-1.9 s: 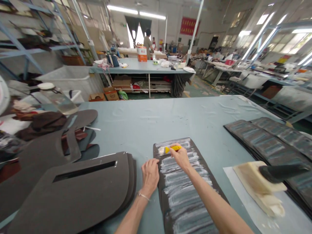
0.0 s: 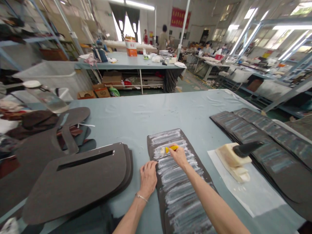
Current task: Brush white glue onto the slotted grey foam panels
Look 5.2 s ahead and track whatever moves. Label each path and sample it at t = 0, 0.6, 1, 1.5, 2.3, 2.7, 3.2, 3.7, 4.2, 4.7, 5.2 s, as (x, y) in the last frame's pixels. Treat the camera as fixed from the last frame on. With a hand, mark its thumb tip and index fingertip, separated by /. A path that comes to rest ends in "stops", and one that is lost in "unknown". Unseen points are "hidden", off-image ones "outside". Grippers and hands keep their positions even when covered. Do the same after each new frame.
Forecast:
yellow-handled glue brush: (170, 150) (176, 152) (183, 154) (202, 153) (191, 174) (222, 175) (208, 203) outside outside outside outside
left hand: (153, 170)/(159, 164) (153, 173)/(158, 166) (151, 173)/(156, 168) (154, 181)/(159, 174) (159, 196)/(164, 188) (164, 205)/(168, 197) (169, 232)/(174, 221) outside outside outside outside
right hand: (171, 149)/(170, 148) (178, 152)/(176, 151) (183, 154)/(182, 153) (202, 154)/(201, 153) (192, 176)/(188, 174) (222, 174)/(219, 172) (210, 206)/(205, 202) outside outside outside outside

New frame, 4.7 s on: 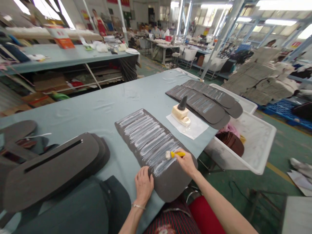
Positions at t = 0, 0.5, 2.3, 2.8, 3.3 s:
yellow-handled glue brush: (175, 154) (189, 151) (176, 127) (218, 126) (236, 111)
long stack of overlapping grey foam panels: (161, 159) (161, 159) (159, 144) (196, 148) (218, 133)
right hand: (179, 154)/(177, 153) (188, 150)/(187, 151) (174, 136)/(173, 135) (214, 137)/(212, 135) (231, 118)/(230, 118)

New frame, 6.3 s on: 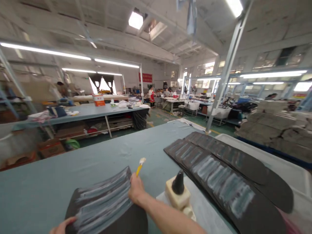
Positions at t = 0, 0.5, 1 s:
yellow-handled glue brush: (140, 167) (195, 118) (220, 126)
short grey foam panel with glue streaks: (106, 208) (164, 153) (209, 151)
right hand: (133, 191)/(131, 181) (191, 129)/(189, 124) (218, 133)/(216, 131)

